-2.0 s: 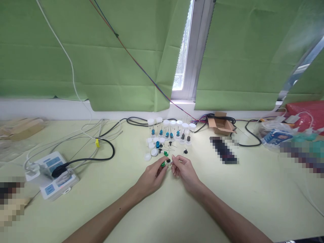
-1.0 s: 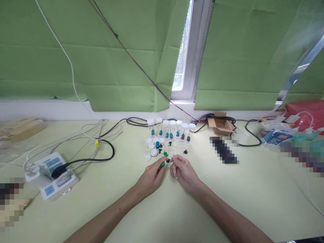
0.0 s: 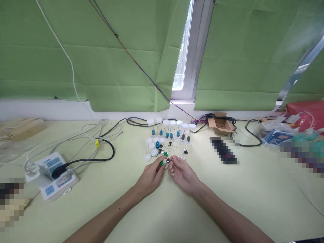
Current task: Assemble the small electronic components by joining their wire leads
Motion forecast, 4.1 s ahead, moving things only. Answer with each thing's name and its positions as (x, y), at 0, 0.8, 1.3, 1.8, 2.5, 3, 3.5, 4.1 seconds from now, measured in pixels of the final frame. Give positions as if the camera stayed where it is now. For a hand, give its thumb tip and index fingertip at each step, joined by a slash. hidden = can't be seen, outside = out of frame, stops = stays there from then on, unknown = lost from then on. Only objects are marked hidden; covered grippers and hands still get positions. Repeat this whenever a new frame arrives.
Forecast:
thin white stick: (175, 159) (179, 157) (180, 158) (172, 164) (171, 164) (172, 164) (172, 165) hidden

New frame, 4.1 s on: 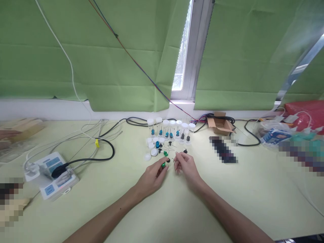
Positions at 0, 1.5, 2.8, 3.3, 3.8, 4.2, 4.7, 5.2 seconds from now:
green disc component with wire leads: (164, 165) (154, 161) (166, 168) (168, 168) (168, 168) (168, 168) (169, 167) hidden
left hand: (166, 168)/(168, 160) (158, 161)/(159, 159) (169, 168)/(172, 171) (169, 168)/(171, 172) (167, 168)/(172, 171) (169, 169)/(170, 165) (168, 167)/(163, 154) (168, 166)/(165, 156)
right hand: (176, 152)/(176, 162) (169, 159)/(169, 165) (172, 164)/(168, 167) (170, 164)/(168, 168) (168, 166)/(167, 167) (170, 163)/(169, 167) stops

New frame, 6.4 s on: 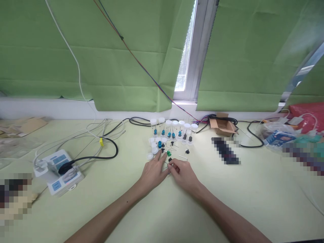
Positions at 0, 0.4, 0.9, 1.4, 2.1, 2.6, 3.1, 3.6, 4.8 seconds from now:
black disc component with wire leads: (163, 150) (165, 150) (165, 153) (166, 156) (165, 163) (165, 163) (165, 161) (164, 159) (168, 163)
green disc component with wire leads: (169, 153) (168, 154) (168, 157) (168, 159) (169, 162) (168, 162) (168, 161) stops
left hand: (168, 166)/(168, 153) (168, 165)/(167, 153) (169, 166)/(167, 156) (168, 167)/(169, 162) (168, 167)/(165, 167) (165, 164)/(168, 164) (164, 163)/(167, 162) (163, 162)/(165, 158) (166, 165)/(172, 163)

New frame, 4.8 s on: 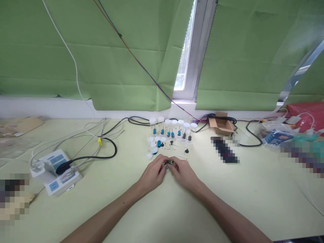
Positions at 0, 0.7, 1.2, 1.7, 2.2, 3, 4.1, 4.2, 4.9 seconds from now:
left hand: (165, 165)/(172, 162) (166, 168)/(174, 163) (167, 170)/(173, 168) (166, 163)/(169, 164) (167, 158)/(166, 163) (168, 159)/(166, 162) (168, 160)/(166, 162) (168, 160)/(166, 162) (170, 162)/(168, 163)
right hand: (170, 165)/(166, 163) (171, 166)/(167, 164) (171, 166)/(168, 166) (176, 168)/(171, 160) (175, 167)/(172, 166) (174, 167)/(174, 167) (174, 168)/(170, 168) stops

